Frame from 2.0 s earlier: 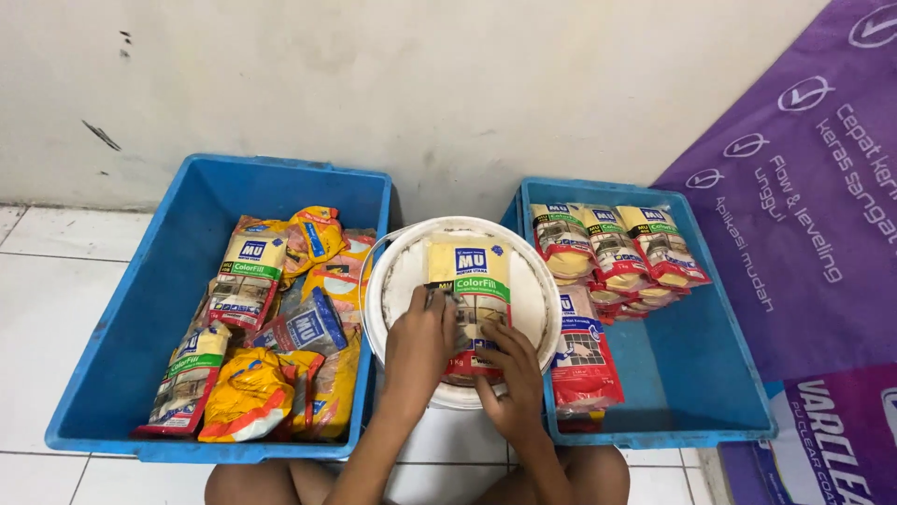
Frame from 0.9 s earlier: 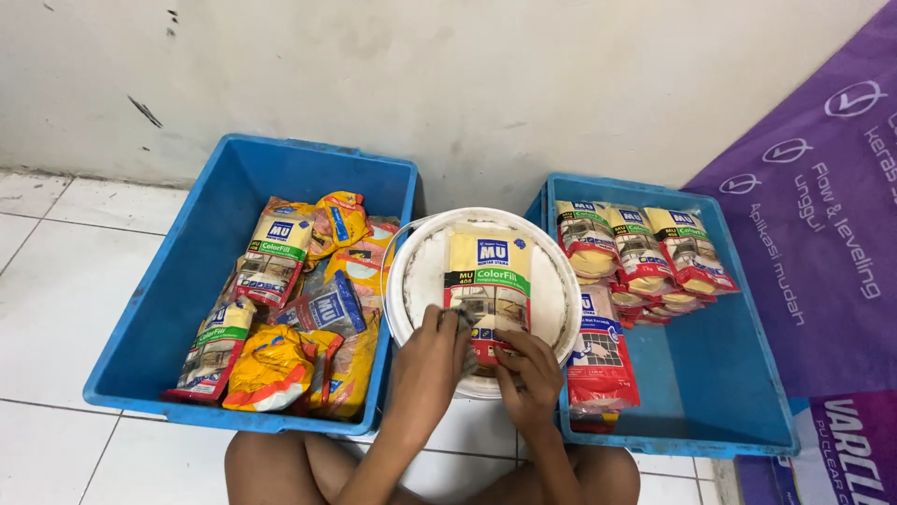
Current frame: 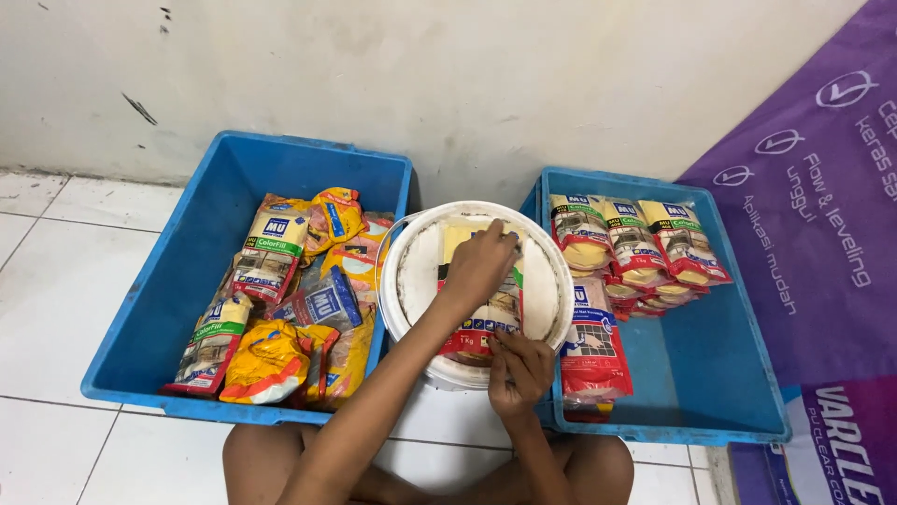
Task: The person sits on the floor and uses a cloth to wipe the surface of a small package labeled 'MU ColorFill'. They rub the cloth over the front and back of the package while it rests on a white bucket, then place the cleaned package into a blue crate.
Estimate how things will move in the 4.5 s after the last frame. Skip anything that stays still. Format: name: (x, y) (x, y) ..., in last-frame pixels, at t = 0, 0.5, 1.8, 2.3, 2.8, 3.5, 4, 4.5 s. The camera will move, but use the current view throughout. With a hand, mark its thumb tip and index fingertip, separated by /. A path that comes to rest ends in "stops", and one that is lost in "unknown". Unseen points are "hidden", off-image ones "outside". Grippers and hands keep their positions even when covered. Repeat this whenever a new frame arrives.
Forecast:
grey patterned cloth: (510, 244) (504, 233) (520, 347) (529, 296) (484, 273) (494, 295) (504, 261) (485, 283)
left hand: (515, 256)/(510, 246) (508, 234)/(512, 227) (522, 337)/(534, 331) (528, 301)/(534, 282) (481, 286)/(474, 263) (480, 304)/(487, 283) (497, 265)/(503, 247) (479, 292)/(473, 275)
right hand: (497, 349)/(493, 341) (495, 348)/(494, 342) (510, 370)/(535, 357) (505, 369)/(531, 355) (514, 297)/(522, 268) (509, 303)/(507, 270) (510, 299)/(508, 263) (510, 303)/(501, 269)

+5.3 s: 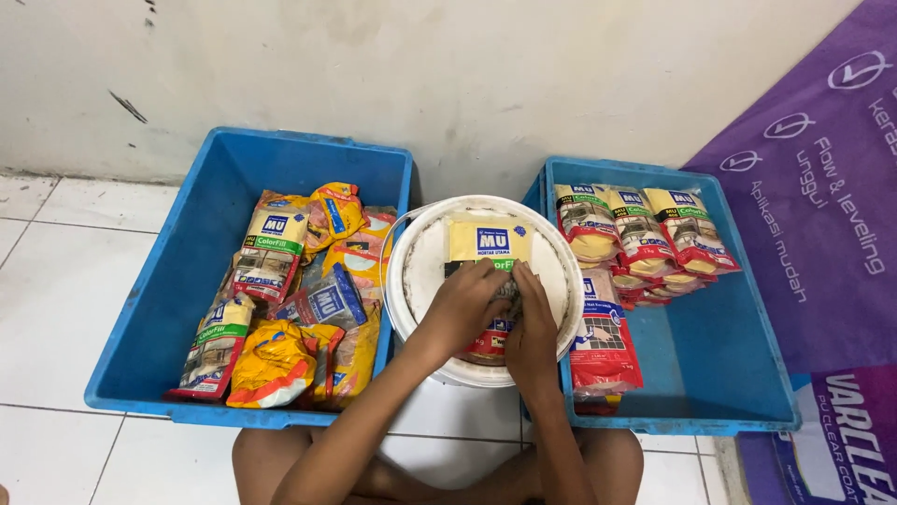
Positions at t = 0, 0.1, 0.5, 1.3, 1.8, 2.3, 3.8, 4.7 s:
grey patterned cloth: (505, 290) (502, 281) (482, 221) (478, 219) (470, 294) (479, 256) (517, 277) (526, 239)
left hand: (502, 302)/(507, 281) (501, 290)/(503, 269) (478, 227)/(469, 212) (474, 231)/(466, 211) (473, 309)/(479, 283) (470, 269)/(474, 244) (505, 285)/(507, 263) (492, 353)/(488, 328)
right hand: (530, 310)/(514, 270) (528, 310)/(513, 269) (524, 308)/(511, 268) (524, 301)/(518, 265) (532, 301)/(531, 267) (532, 300)/(528, 267) (532, 299)/(544, 266) (532, 248)/(535, 234)

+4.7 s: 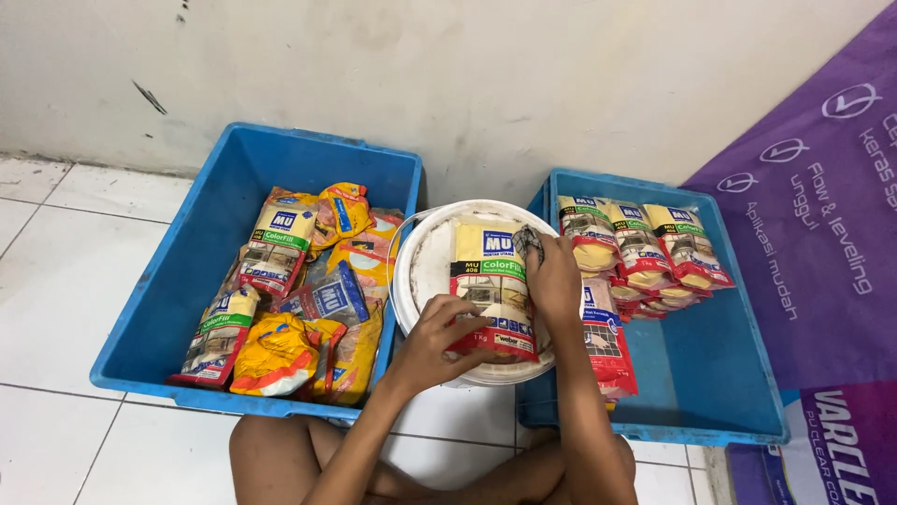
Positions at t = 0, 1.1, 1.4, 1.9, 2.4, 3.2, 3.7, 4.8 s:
yellow and red MU ColorFill pouch: (492, 288) (484, 294) (488, 292) (489, 289) (511, 273) (507, 256) (496, 276) (487, 290)
grey patterned cloth: (527, 244) (447, 250) (485, 339) (550, 332) (550, 336) (510, 303) (495, 231) (474, 279)
left hand: (491, 350)/(488, 325) (455, 313)/(456, 286) (469, 324)/(448, 327) (482, 344)/(461, 336) (516, 301)/(500, 320) (458, 286)/(451, 274) (449, 307)/(461, 273) (483, 361)/(494, 345)
right hand: (532, 253)/(536, 240) (455, 258)/(446, 243) (499, 346)/(486, 317) (510, 369)/(536, 325) (557, 294)/(554, 327) (509, 315)/(504, 288) (499, 243)/(501, 232) (473, 296)/(455, 276)

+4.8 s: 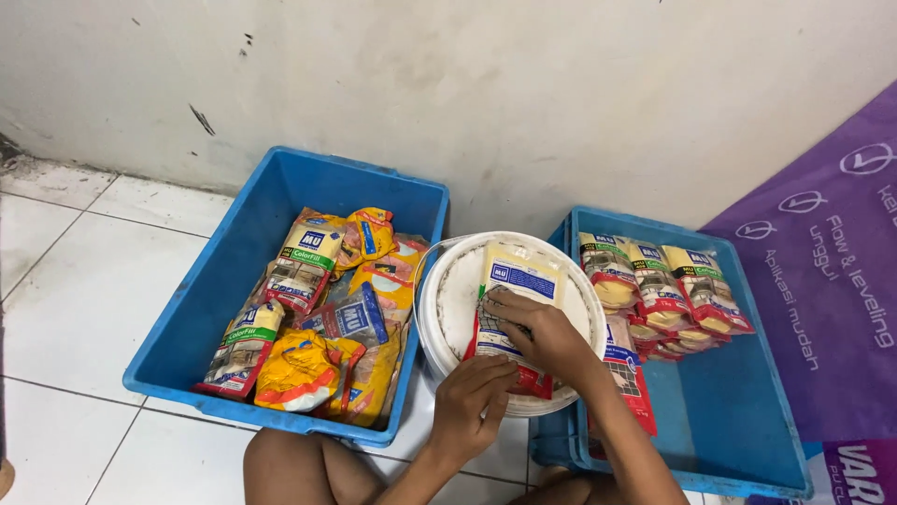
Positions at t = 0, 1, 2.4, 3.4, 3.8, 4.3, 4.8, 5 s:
grey patterned cloth: (500, 306) (497, 346) (492, 358) (511, 265) (509, 252) (489, 259) hidden hidden
left hand: (508, 388)/(519, 373) (482, 294)/(509, 277) (467, 277)/(503, 287) (478, 294)/(490, 268) (473, 294)/(485, 261) (473, 289)/(456, 242) stops
right hand: (499, 322)/(482, 302) (511, 360)/(487, 345) (504, 368)/(482, 351) (507, 265)/(503, 249) (502, 257)/(498, 246) (488, 261)/(485, 260) (485, 269)/(485, 269) (488, 272)/(487, 268)

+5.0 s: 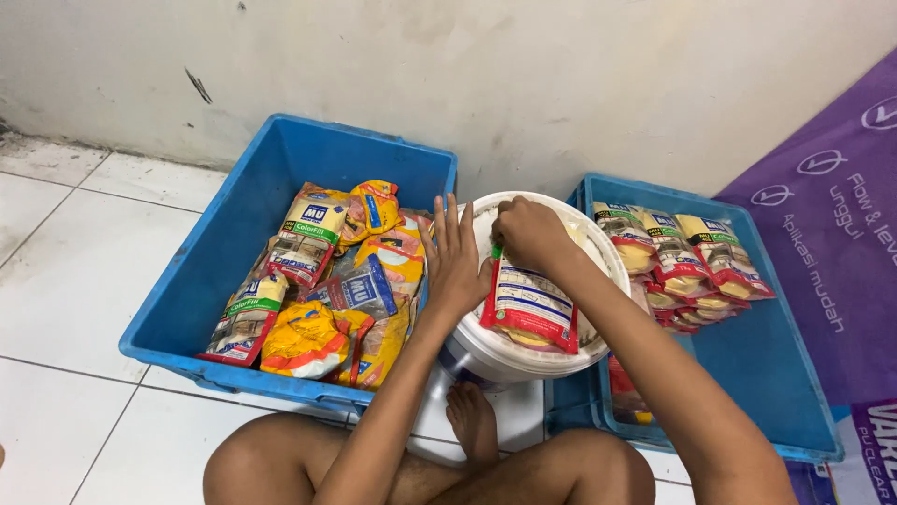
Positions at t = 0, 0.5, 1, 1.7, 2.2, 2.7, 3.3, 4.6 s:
yellow and red MU ColorFill pouch: (534, 285) (535, 282) (534, 272) (538, 265) (539, 270) (541, 271) (542, 271) (543, 284)
grey patterned cloth: hidden hidden hidden hidden (533, 300) (520, 299) (510, 307) (517, 205)
left hand: (488, 256)/(471, 202) (486, 253)/(473, 202) (486, 254)/(478, 203) (495, 258)/(480, 206) (497, 260)/(482, 207) (498, 260)/(481, 207) (498, 260)/(481, 209) (529, 339)/(538, 315)
right hand: (504, 238)/(503, 234) (503, 240)/(503, 245) (500, 254)/(500, 257) (502, 311)/(500, 305) (524, 318)/(523, 311) (512, 321)/(507, 314) (513, 325)/(507, 315) (523, 209)/(515, 197)

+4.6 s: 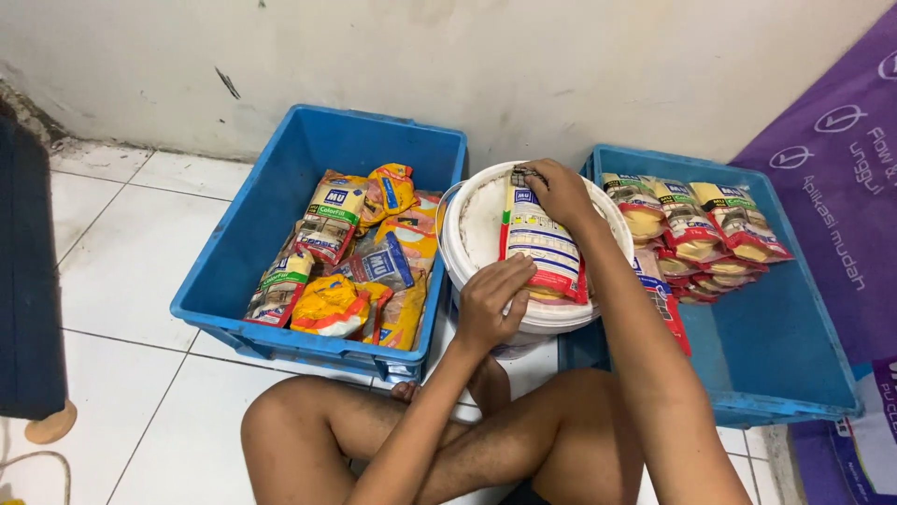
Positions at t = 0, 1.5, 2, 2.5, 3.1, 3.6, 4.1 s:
grey patterned cloth: (521, 177) (530, 180) (513, 188) (549, 215) (556, 221) (557, 208) (559, 201)
left hand: (528, 292)/(538, 272) (527, 304)/(537, 274) (539, 286)/(535, 277) (539, 219)/(542, 215) (532, 226)/(538, 216) stops
right hand: (528, 180)/(520, 169) (535, 185)/(531, 174) (518, 186)/(513, 174) (555, 229)/(552, 204) (562, 235)/(555, 211) (562, 219)/(560, 198) (562, 211)/(563, 190)

